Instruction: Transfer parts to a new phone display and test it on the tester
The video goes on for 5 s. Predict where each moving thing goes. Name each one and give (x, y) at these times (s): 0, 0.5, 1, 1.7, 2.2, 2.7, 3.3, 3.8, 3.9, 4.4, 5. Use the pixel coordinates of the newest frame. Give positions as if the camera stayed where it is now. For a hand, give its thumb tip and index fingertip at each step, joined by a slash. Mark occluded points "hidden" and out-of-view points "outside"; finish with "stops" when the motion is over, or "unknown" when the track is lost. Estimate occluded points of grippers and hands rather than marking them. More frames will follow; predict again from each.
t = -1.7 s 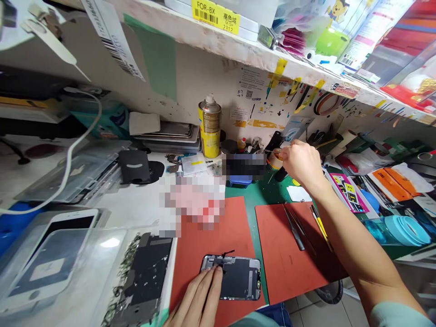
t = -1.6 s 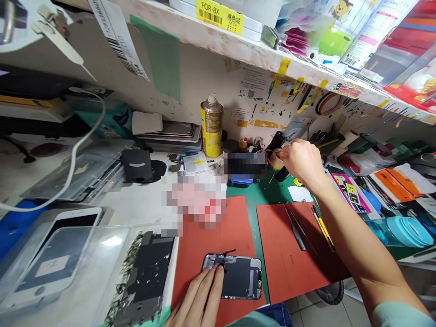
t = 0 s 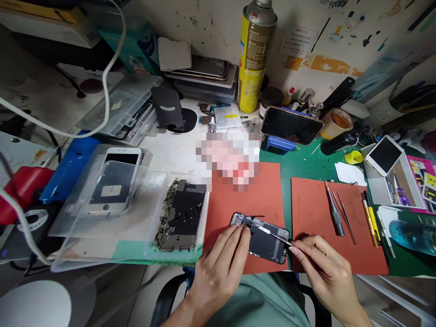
metal pry spudger: (282, 239) (272, 236) (270, 235) (271, 235) (270, 234) (271, 234) (270, 234) (267, 234) (268, 236) (274, 241) (269, 237)
right hand: (298, 250)/(290, 246) (290, 249)/(279, 240) (289, 250)/(277, 240) (290, 248)/(280, 240) (289, 247)/(278, 238) (291, 246)/(280, 239) (291, 246)/(277, 238) (285, 248)/(275, 240) (287, 250)/(277, 243) (295, 256)/(285, 247) (287, 251)/(278, 241)

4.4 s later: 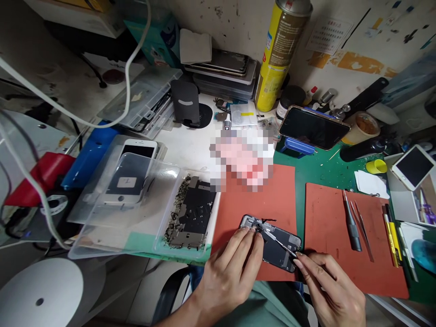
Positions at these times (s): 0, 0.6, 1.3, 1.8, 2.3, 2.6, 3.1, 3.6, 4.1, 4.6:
metal pry spudger: (285, 248) (280, 243) stops
right hand: (307, 266)/(297, 257) (299, 260)/(290, 250) (296, 261)/(288, 251) (297, 262)/(288, 250) (296, 263)/(289, 250) (296, 261)/(288, 249) stops

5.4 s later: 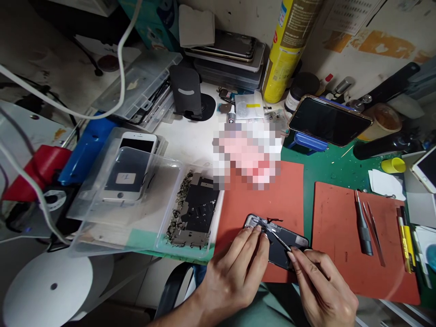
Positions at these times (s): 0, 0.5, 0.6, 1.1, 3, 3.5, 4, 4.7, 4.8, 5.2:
metal pry spudger: (283, 243) (283, 244) (282, 243) (283, 242) outside (429, 104) (427, 101) (311, 248) (306, 249) (301, 247)
right hand: (300, 261)/(292, 251) (299, 261)/(291, 251) (298, 261)/(291, 251) (301, 259)/(292, 250) outside outside/(414, 122) outside/(420, 116) (332, 262)/(324, 259) (326, 262)/(318, 260) (319, 259)/(310, 255)

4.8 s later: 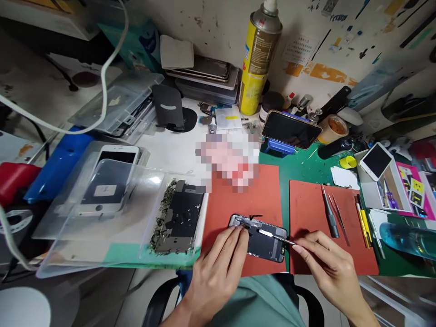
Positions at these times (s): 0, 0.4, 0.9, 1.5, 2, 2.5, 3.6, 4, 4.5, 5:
metal pry spudger: (284, 240) (280, 238) (268, 233) (264, 234) (261, 232) (261, 230) (276, 232) (279, 232) (314, 217) (314, 223)
left hand: (231, 247)/(246, 231) (232, 248)/(246, 233) (238, 252)/(247, 234) (239, 251)/(247, 234) (239, 251)/(248, 234) (238, 250)/(248, 234) (228, 234)/(242, 217) (237, 216)/(248, 213) (238, 213)/(248, 213) (238, 210)/(246, 213)
right hand: (301, 248)/(294, 247) (296, 246)/(287, 243) (284, 244)/(275, 238) (282, 245)/(271, 239) (278, 243)/(266, 237) (276, 241)/(268, 236) (288, 240)/(283, 237) (291, 241)/(287, 239) (320, 235)/(318, 221) (276, 232)/(270, 223)

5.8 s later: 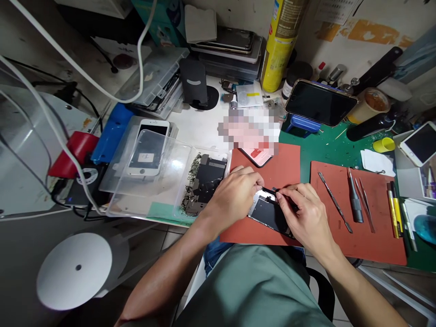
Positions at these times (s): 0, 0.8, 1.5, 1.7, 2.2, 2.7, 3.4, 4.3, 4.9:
right hand: (281, 194)/(277, 195) (281, 195)/(275, 192) (269, 189)/(265, 192) (269, 189)/(265, 193) (269, 189)/(265, 193) (269, 189)/(265, 195) (269, 189)/(265, 195) (269, 190)/(265, 196) (269, 190)/(264, 192)

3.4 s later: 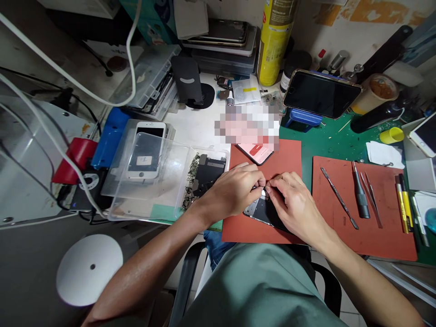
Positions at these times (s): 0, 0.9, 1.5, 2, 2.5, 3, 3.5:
left hand: (260, 186)/(261, 190) (261, 184)/(262, 192) (261, 183)/(263, 191) (260, 183)/(263, 191) (261, 185)/(263, 190) (262, 210)/(263, 185) (259, 209)/(261, 198)
right hand: (270, 187)/(265, 193) (270, 188)/(266, 194) (269, 189)/(264, 190) (289, 193)/(281, 193) (285, 227)/(294, 207) (294, 226)/(293, 208) (284, 218)/(276, 209)

